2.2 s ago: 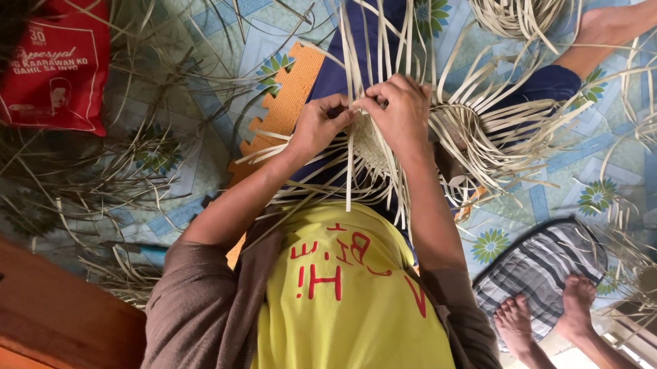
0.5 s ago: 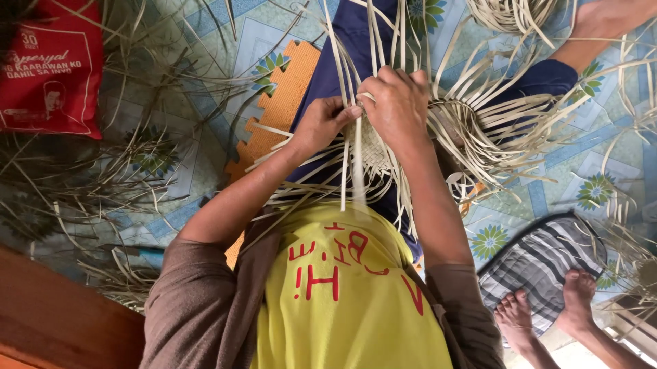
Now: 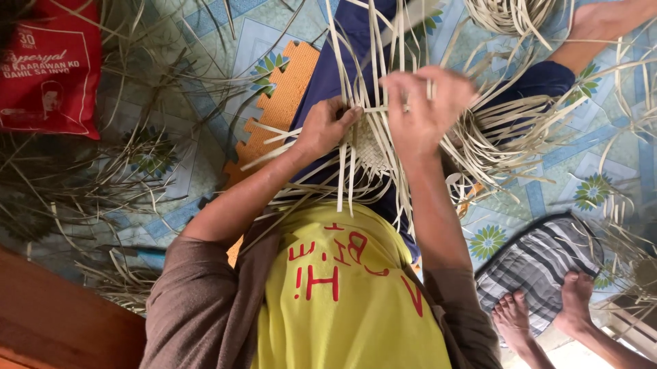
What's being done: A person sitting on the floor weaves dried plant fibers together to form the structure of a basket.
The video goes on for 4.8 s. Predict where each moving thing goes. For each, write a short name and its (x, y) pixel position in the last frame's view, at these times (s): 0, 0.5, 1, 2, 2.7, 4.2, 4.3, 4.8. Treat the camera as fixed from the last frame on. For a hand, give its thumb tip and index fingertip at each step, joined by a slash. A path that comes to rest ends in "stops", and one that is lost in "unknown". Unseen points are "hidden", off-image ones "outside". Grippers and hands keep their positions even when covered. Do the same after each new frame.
left hand: (359, 112)/(358, 116) (360, 111)/(353, 121) (366, 110)/(347, 129) (378, 109)/(344, 126) (384, 110)/(351, 125) (379, 109)/(372, 118) (379, 110)/(371, 117) (371, 112)/(375, 102)
right hand: (382, 69)/(392, 76) (359, 126)/(365, 130) (369, 121)/(368, 125) (380, 126)/(375, 123) (379, 103)/(374, 102) (383, 120)/(383, 127) (382, 118)/(384, 125) (381, 75)/(382, 81)

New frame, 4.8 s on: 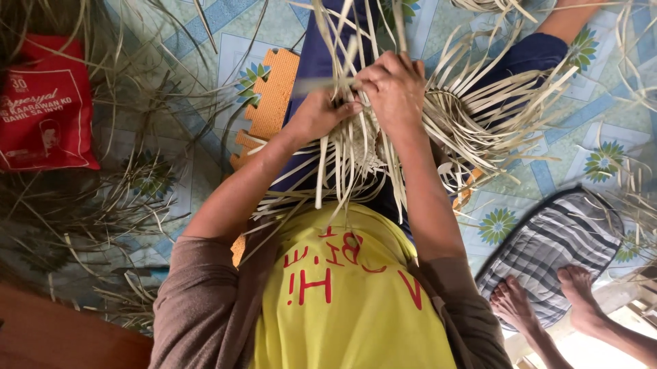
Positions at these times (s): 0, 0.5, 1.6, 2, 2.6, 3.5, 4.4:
left hand: (356, 110)/(360, 99) (367, 110)/(358, 110) (364, 111)/(360, 106) (363, 110)/(360, 110) (367, 106)/(355, 116) (364, 112)/(362, 110) (376, 111)/(347, 120)
right hand: (362, 72)/(364, 77) (390, 90)/(391, 91) (434, 179)/(445, 165) (364, 106)/(371, 107) (371, 119)/(370, 115) (369, 80)/(367, 80) (369, 155)/(358, 154)

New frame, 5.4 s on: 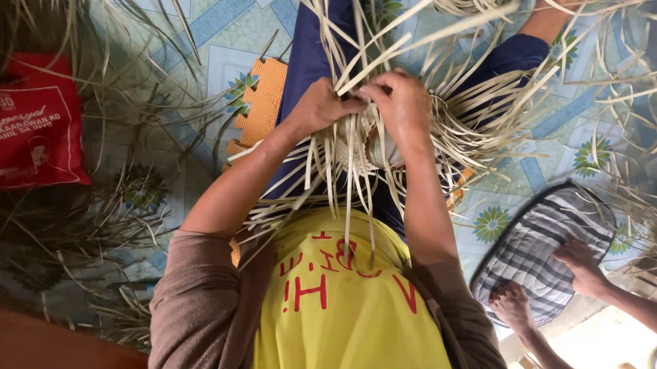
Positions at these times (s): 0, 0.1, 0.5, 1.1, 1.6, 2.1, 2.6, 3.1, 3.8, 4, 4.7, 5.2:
left hand: (361, 111)/(358, 108) (361, 109)/(356, 109) (367, 105)/(365, 98) (375, 107)/(354, 111) (370, 104)/(357, 110) (366, 105)/(360, 109) (372, 105)/(355, 113) (363, 109)/(355, 113) (374, 101)/(355, 110) (375, 102)/(354, 111) (378, 106)/(364, 112) (375, 111)/(358, 113)
right hand: (365, 90)/(370, 91) (364, 91)/(372, 92) (368, 117)/(370, 121) (373, 124)/(379, 106) (376, 132)/(377, 115) (366, 130)/(377, 111) (367, 115)/(366, 111) (382, 75)/(377, 76) (373, 87)/(373, 88) (372, 98)/(375, 95) (384, 130)/(380, 112) (381, 97)/(382, 96)

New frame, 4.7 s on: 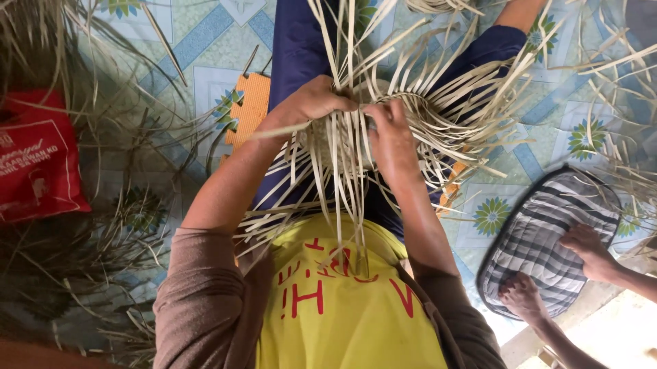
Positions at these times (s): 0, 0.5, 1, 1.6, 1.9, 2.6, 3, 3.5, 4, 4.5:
left hand: (362, 107)/(350, 113) (360, 112)/(344, 115) (357, 113)/(355, 104) (356, 114)/(356, 106) (363, 108)/(348, 113) (366, 109)/(359, 107) (367, 108)/(356, 111) (365, 110)/(347, 116) (348, 102)/(328, 107) (343, 93)/(329, 81)
right hand: (371, 130)/(365, 112) (366, 98)/(366, 97) (360, 86)/(364, 89) (358, 89)/(362, 88) (352, 147)/(354, 146) (375, 129)/(375, 117) (369, 100)/(381, 105) (451, 32)/(439, 25) (339, 129)/(333, 116) (376, 198)/(375, 192)

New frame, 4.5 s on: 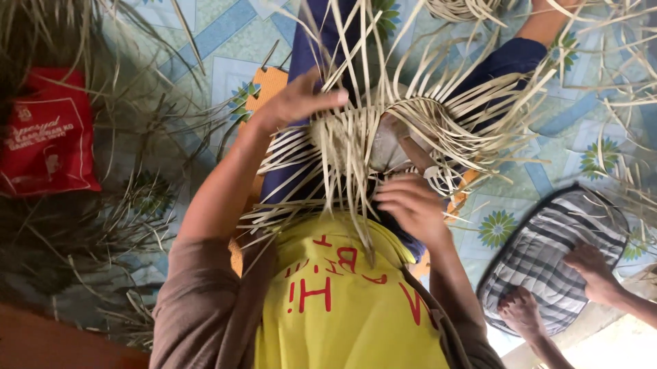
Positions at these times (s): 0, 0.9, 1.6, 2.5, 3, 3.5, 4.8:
left hand: (356, 96)/(343, 85) (349, 116)/(326, 136) (342, 149)/(325, 171) (305, 134)/(308, 143) (312, 136)/(311, 140) (305, 131)/(308, 150) (320, 140)/(315, 147)
right hand: (381, 202)/(380, 196) (413, 150)/(418, 143) (409, 155)/(411, 147) (395, 171)/(398, 154) (370, 142)/(352, 130) (363, 188)/(344, 183) (422, 136)/(410, 134)

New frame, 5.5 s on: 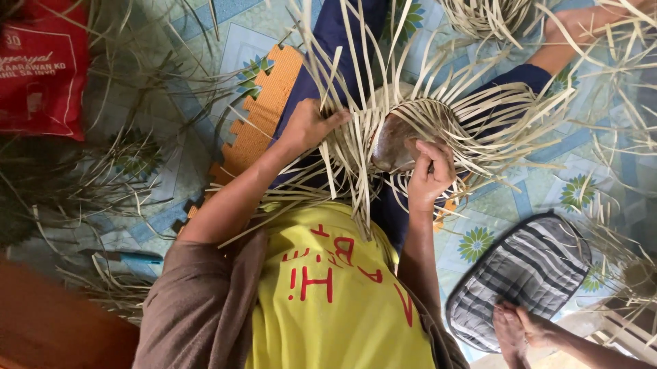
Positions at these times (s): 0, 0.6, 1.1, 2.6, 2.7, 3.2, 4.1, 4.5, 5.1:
partly woven straw basket on a wooden mold: (395, 133) (399, 134) (400, 134) (386, 141) (384, 141) (378, 149) (384, 148) (387, 138) (386, 139)
left hand: (350, 118)/(336, 129) (369, 114)/(339, 125) (370, 110)/(332, 126) (344, 130)/(333, 141) (340, 129)/(331, 140) (315, 140)/(317, 145) (317, 144)/(322, 139) (343, 132)/(334, 136) (356, 125)/(338, 134)
right hand: (428, 146)/(418, 142) (429, 147)/(419, 143) (418, 147)/(426, 144) (327, 147)/(314, 126) (311, 135)/(315, 126) (311, 111)/(315, 106) (333, 152)/(330, 140) (344, 171)/(329, 167) (322, 165)/(366, 133)

